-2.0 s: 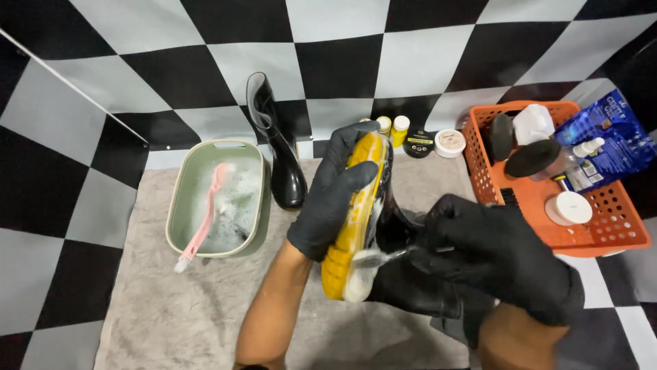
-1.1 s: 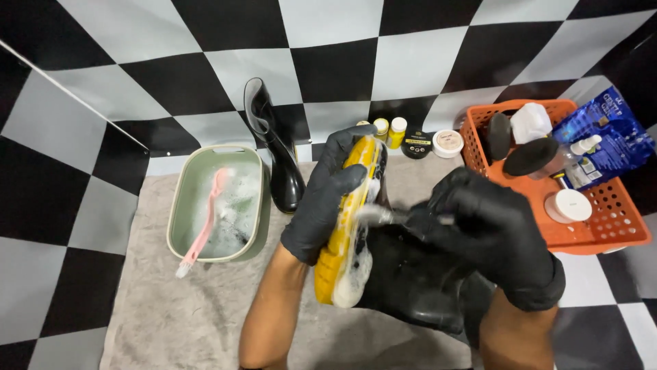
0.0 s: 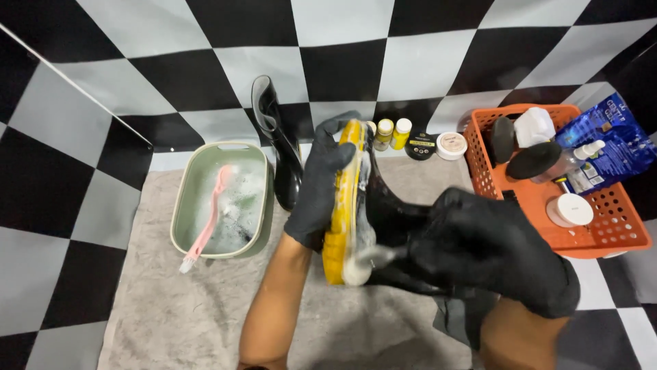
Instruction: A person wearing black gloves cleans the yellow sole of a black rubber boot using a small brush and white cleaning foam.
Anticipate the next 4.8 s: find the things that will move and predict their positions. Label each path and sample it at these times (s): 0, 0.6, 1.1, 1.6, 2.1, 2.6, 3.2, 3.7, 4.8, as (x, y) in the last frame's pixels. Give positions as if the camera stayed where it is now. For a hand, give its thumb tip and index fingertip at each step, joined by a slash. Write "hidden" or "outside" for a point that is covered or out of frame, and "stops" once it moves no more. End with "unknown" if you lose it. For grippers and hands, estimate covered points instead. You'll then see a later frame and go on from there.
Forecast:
black rubber boot with yellow sole: (382, 226) (384, 227) (385, 229) (390, 245) (399, 245) (398, 250) (392, 252) (398, 251) (388, 227)
small scrubbing brush: (390, 254) (382, 251) (382, 245) (408, 185) (426, 167) (425, 173) (421, 225) (432, 187) (389, 247)
left hand: (351, 150)/(351, 124) (354, 148)/(354, 125) (363, 157)/(364, 130) (369, 177)/(380, 134) (386, 193)/(395, 139) (384, 206)/(398, 145) (370, 208)/(387, 139) (377, 211)/(390, 143) (361, 153)/(362, 123)
right hand: (422, 257)/(431, 253) (410, 257)/(412, 250) (407, 251)/(411, 246) (433, 194)/(443, 199) (449, 179)/(464, 192) (448, 190)/(466, 198) (460, 232)/(454, 232) (455, 203)/(460, 196) (418, 251)/(426, 252)

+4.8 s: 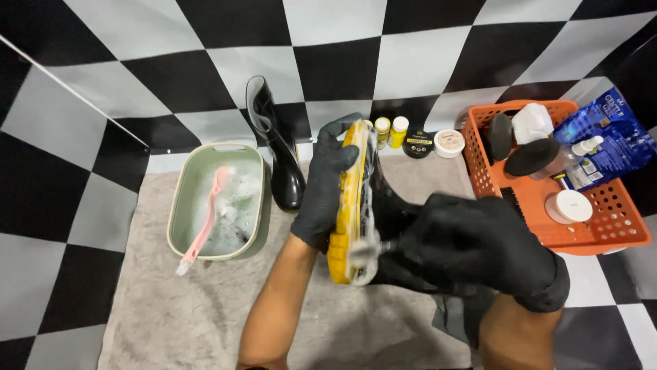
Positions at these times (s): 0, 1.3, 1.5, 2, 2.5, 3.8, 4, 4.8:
black rubber boot with yellow sole: (384, 226) (386, 235) (386, 227) (388, 244) (388, 240) (394, 225) (395, 219) (399, 235)
small scrubbing brush: (384, 247) (389, 220) (388, 245) (388, 229) (390, 204) (396, 240) (397, 232) (399, 218)
left hand: (355, 153)/(356, 122) (353, 151)/(353, 124) (360, 158)/(356, 127) (372, 171)/(375, 129) (366, 161)/(373, 129) (365, 158)/(362, 126) (364, 158)/(362, 125) (375, 154)/(371, 122)
right hand: (413, 250)/(422, 251) (415, 226)/(439, 231) (413, 251)/(441, 253) (415, 241)/(435, 237) (412, 216)/(422, 212) (424, 244)/(446, 246) (425, 237)/(444, 238) (421, 224)/(438, 224)

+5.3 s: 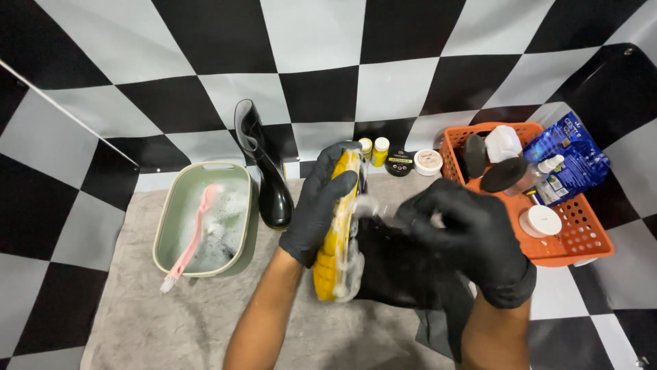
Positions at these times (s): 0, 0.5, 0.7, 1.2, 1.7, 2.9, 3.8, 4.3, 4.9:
small scrubbing brush: (384, 211) (381, 202) (377, 219) (374, 213) (376, 207) (401, 181) (395, 190) (402, 171) (394, 182)
left hand: (360, 175)/(356, 144) (355, 171)/(352, 145) (353, 171)/(352, 145) (342, 163)/(341, 142) (347, 166)/(345, 140) (369, 212)/(371, 157) (370, 216)/(364, 154) (366, 234)/(364, 155) (362, 224)/(356, 144)
right hand: (397, 219)/(412, 218) (399, 209)/(416, 215) (395, 223)/(410, 225) (389, 217)/(400, 218) (391, 215)/(404, 215) (419, 190)/(437, 204) (412, 196)/(421, 205) (420, 178)/(432, 177) (400, 217)/(414, 212)

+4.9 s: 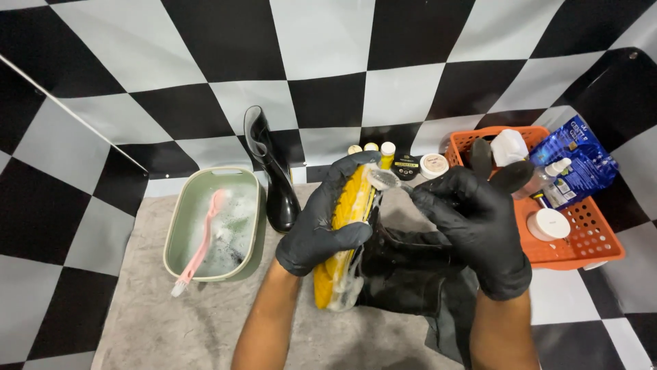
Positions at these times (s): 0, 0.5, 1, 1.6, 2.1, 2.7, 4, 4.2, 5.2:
black rubber boot with yellow sole: (380, 259) (378, 259) (376, 263) (373, 261) (373, 252) (369, 242) (368, 237) (368, 242) (371, 256)
small scrubbing brush: (402, 186) (396, 193) (404, 199) (376, 232) (373, 228) (365, 245) (366, 249) (364, 267) (373, 234)
left hand: (373, 228)/(366, 149) (370, 233)/(364, 154) (362, 241)/(363, 149) (353, 177)/(351, 152) (348, 170)/(342, 148) (336, 163)/(344, 149) (335, 165)/(335, 147) (341, 168)/(339, 150) (349, 176)/(353, 152)
right hand: (409, 221)/(423, 216) (408, 203)/(421, 208) (425, 203)/(431, 204) (388, 234)/(404, 235) (390, 229)/(398, 224) (389, 247)/(395, 248) (389, 257)/(404, 251) (391, 268)/(402, 264) (394, 240)/(401, 232)

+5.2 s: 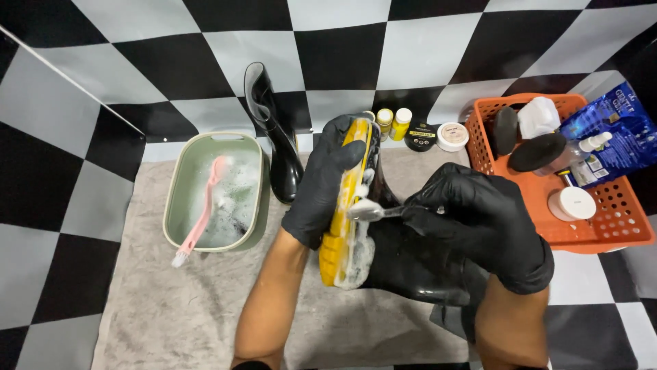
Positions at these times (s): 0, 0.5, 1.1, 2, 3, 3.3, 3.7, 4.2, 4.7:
black rubber boot with yellow sole: (382, 234) (381, 235) (386, 231) (386, 227) (376, 214) (376, 214) (381, 230) (384, 223) (384, 224)
small scrubbing brush: (386, 212) (378, 217) (392, 187) (390, 183) (373, 232) (373, 227) (376, 219) (390, 181) (378, 207)
left hand: (361, 145)/(366, 117) (365, 147)/(370, 118) (365, 142)/(370, 116) (362, 136)/(356, 116) (344, 127)/(336, 107) (346, 130)/(338, 108) (357, 135)/(351, 115) (356, 135)/(350, 113) (366, 139)/(357, 113)
right hand: (409, 219)/(418, 210) (399, 225)/(410, 218) (412, 190)/(431, 203) (410, 191)/(423, 194) (397, 241)/(401, 224) (390, 238)/(405, 231) (393, 227)/(414, 222) (406, 183)/(419, 188) (395, 213)/(415, 210)

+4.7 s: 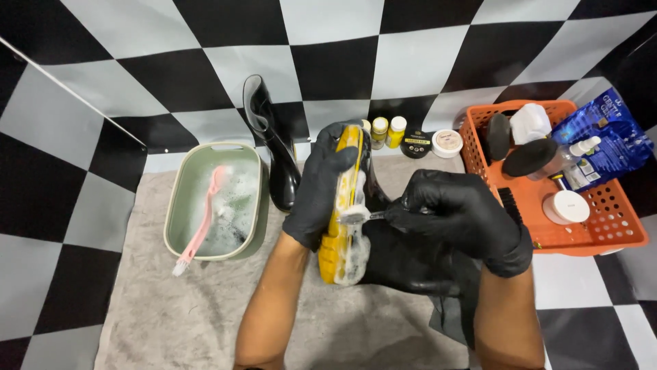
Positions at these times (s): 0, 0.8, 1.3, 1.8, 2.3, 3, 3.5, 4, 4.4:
small scrubbing brush: (374, 216) (376, 205) (370, 227) (389, 189) (386, 207) (392, 183) (382, 219) (375, 208) (382, 199)
right hand: (390, 221)/(409, 218) (391, 210)/(412, 212) (387, 227)/(404, 223) (404, 199)/(420, 196) (408, 211)/(420, 214) (406, 193)/(426, 194) (399, 223)/(418, 224) (395, 215)/(411, 216) (397, 214)/(416, 214)

